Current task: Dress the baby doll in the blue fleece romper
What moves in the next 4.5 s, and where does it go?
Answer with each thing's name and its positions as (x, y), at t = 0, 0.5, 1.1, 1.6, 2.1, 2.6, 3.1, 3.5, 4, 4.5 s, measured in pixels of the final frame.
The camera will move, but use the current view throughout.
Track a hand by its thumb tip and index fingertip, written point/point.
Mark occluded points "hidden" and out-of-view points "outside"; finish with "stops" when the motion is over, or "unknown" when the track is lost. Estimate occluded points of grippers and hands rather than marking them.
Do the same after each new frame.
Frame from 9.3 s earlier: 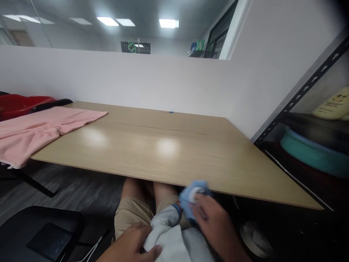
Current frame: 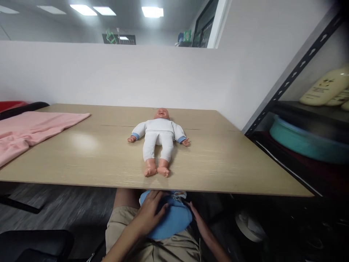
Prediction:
blue fleece romper: (168, 216) (167, 222) (151, 252) (169, 239) (166, 223) (164, 177) (163, 151) (163, 146) stops
left hand: (167, 202)/(168, 194) (167, 207)/(168, 201) (153, 254)/(149, 249) (155, 244)/(160, 224) (172, 225)/(175, 209) (162, 167)/(174, 147) (161, 138)/(152, 131) (155, 122)/(153, 123) (154, 129)/(159, 130) (148, 130)/(152, 140)

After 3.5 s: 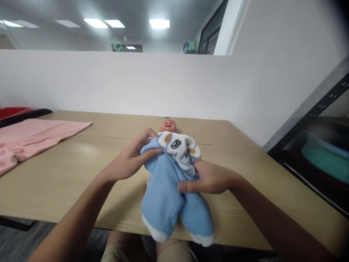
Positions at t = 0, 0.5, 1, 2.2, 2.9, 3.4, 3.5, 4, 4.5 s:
blue fleece romper: (173, 183) (171, 181) (170, 180) (168, 198) (169, 182) (165, 202) (164, 200) (169, 181) (172, 179)
left hand: (163, 149)/(160, 148) (162, 157)/(167, 154) (153, 159)/(158, 167) (152, 189)/(153, 189) (153, 176)/(153, 175) (147, 199)/(148, 194) (149, 195)/(149, 189) (148, 174)/(151, 169) (151, 169)/(151, 168)
right hand: (175, 187)/(168, 168) (174, 177)/(159, 160) (170, 165)/(156, 160) (167, 190)/(172, 191) (166, 176)/(172, 176) (166, 192)/(165, 186) (167, 192)/(165, 185) (165, 175)/(166, 175) (179, 169)/(176, 159)

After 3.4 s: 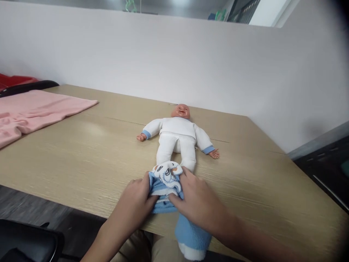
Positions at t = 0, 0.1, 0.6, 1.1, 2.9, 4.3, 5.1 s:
blue fleece romper: (171, 199) (171, 198) (178, 179) (182, 178) (187, 177) (189, 179) (190, 194)
left hand: (151, 193)/(153, 187) (154, 190)/(154, 183) (156, 168)/(159, 163) (160, 165)/(159, 161) (178, 178)/(179, 176) (190, 174)/(185, 170) (187, 192)/(189, 171)
right hand: (173, 191)/(172, 183) (175, 190)/(173, 182) (174, 172)/(176, 172) (194, 168)/(188, 154) unknown

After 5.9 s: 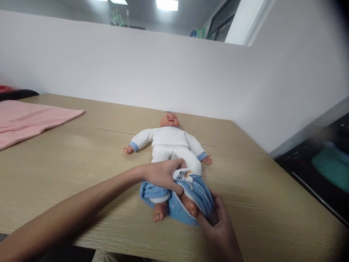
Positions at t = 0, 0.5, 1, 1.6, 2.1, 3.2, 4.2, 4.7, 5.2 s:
blue fleece romper: (180, 198) (175, 185) (174, 185) (173, 176) (173, 174) (173, 173) (170, 170) stops
left hand: (181, 195)/(183, 175) (185, 194)/(179, 186) (167, 186)/(168, 168) (159, 173)/(156, 162) (154, 168)/(159, 162) (156, 161)/(157, 156) (159, 139)/(158, 142) (152, 141)/(151, 149) (151, 143)/(153, 147)
right hand: (194, 201)/(200, 190) (195, 189)/(192, 181) (200, 178)/(195, 178) (188, 158)/(187, 159) (189, 161)/(183, 159) (191, 159)/(194, 160) (184, 145)/(187, 147) (192, 147)/(186, 148) (192, 151)/(184, 152)

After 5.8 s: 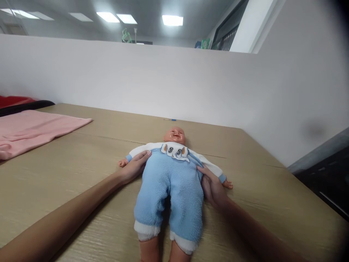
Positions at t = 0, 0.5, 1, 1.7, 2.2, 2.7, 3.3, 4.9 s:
baby doll in white top: (173, 157) (173, 157) (173, 157) (173, 157) (173, 157) (170, 156) (167, 153) (171, 154)
left hand: (152, 152)/(153, 158) (154, 153)/(153, 160) (151, 151)/(155, 154) (153, 151)/(150, 158) (151, 149)/(151, 152) (150, 150)/(150, 152) (147, 158)/(150, 155) unknown
right hand: (196, 164)/(189, 158) (196, 165)/(193, 161) (199, 163)/(198, 163) (194, 163)/(195, 167) (184, 141)/(188, 141) (148, 151)/(143, 149) (156, 143)/(149, 140) (169, 138)/(173, 138)

